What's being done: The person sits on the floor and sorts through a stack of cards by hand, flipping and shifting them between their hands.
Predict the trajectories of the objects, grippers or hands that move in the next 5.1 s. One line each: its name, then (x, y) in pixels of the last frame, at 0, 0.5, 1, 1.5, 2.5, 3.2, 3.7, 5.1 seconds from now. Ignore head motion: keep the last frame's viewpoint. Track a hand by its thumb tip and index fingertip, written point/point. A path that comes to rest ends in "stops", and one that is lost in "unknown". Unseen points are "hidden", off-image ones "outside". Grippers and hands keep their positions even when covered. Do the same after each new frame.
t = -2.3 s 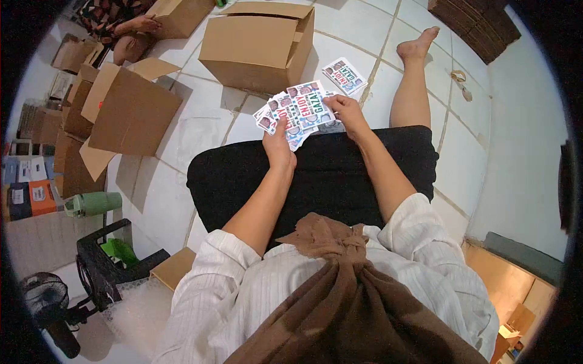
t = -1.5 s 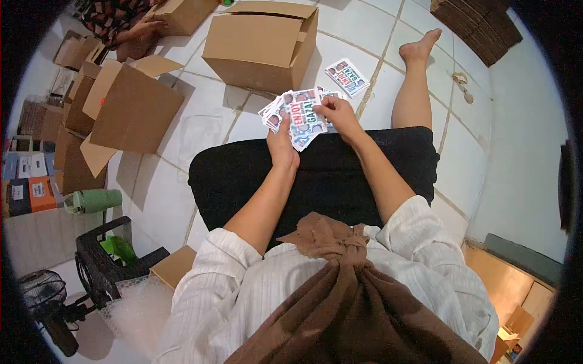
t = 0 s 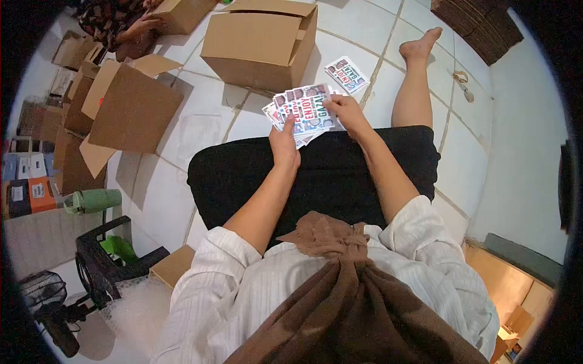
fanned stack of printed cards: (291, 116) (284, 115) (283, 116) (288, 116) (284, 116) (285, 116) (276, 114) (274, 117)
blue Enjoy Gaza card: (314, 107) (329, 112) hidden hidden hidden hidden hidden hidden
blue Enjoy Gaza card: hidden hidden (318, 101) (336, 98) hidden hidden hidden hidden
left hand: (293, 115)/(291, 109) (278, 117)/(273, 112) (284, 116)/(278, 111) (291, 117)/(280, 110) (286, 116)/(278, 110) (287, 116)/(279, 110) (275, 115)/(268, 111) (269, 115)/(267, 111)
right hand: (322, 102)/(325, 108) (341, 101)/(350, 102) (325, 99)/(323, 103) (342, 95)/(342, 98) (329, 99)/(333, 105) (308, 113)/(312, 115) (346, 104)/(350, 107) (344, 88)/(343, 85)

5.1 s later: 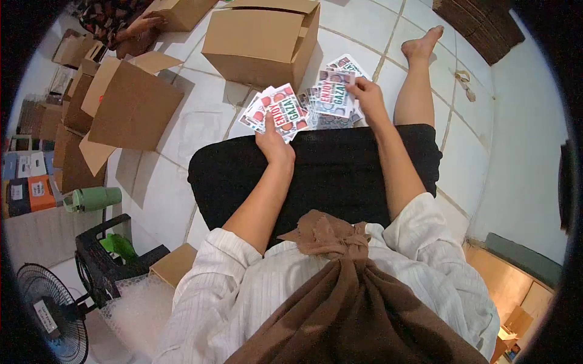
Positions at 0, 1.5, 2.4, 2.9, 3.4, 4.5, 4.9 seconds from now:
fanned stack of printed cards: (275, 114) (285, 116) (292, 117) (285, 112) (286, 113) (284, 108) (282, 108)
red Enjoy Gaza card: (283, 111) (296, 116) (331, 107) (334, 99) hidden hidden hidden
blue Enjoy Gaza card: hidden hidden (305, 120) (309, 116) (339, 101) hidden hidden
blue Enjoy Gaza card: hidden hidden hidden hidden hidden (323, 104) (348, 87)
left hand: (271, 113)/(268, 108) (286, 115)/(279, 109) (294, 116)/(287, 108) (292, 115)/(287, 108) (285, 115)/(278, 109) (288, 113)/(284, 107) (286, 112)/(283, 107)
right hand: (346, 86)/(345, 82) (300, 113)/(308, 115) (342, 97)/(348, 100) (315, 108)/(315, 114) (349, 95)/(349, 97) (332, 101)/(332, 106) (364, 85)/(360, 78)

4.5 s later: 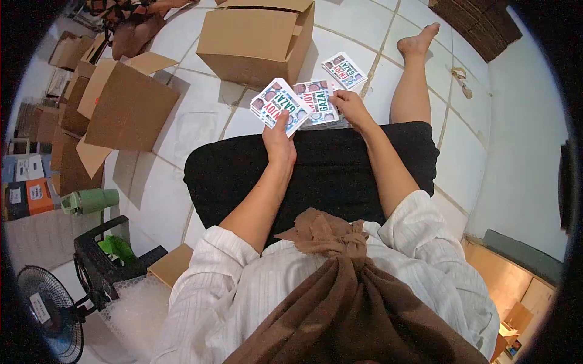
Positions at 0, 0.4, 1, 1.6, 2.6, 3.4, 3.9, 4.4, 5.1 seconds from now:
blue Enjoy Gaza card: (320, 102) (345, 85) hidden hidden hidden hidden hidden hidden hidden
blue Enjoy Gaza card: hidden (308, 98) (327, 94) (323, 105) hidden hidden hidden hidden hidden
blue Enjoy Gaza card: hidden hidden hidden hidden hidden hidden (307, 106) (324, 85) (326, 109)
left hand: (285, 112)/(280, 106) (283, 110)/(279, 106) (282, 110)/(276, 105) (288, 112)/(281, 107) (286, 109)/(285, 104) (290, 108)/(291, 104) (286, 107)/(290, 103) (271, 108)/(274, 106) (285, 110)/(282, 107)
right hand: (328, 99)/(328, 104) (360, 83)/(356, 76) (331, 88)/(334, 91) (333, 102)/(338, 86) (316, 95)/(318, 91) (310, 97)/(316, 98) (321, 91)/(324, 93) (337, 85)/(340, 85) (325, 90)/(335, 73)

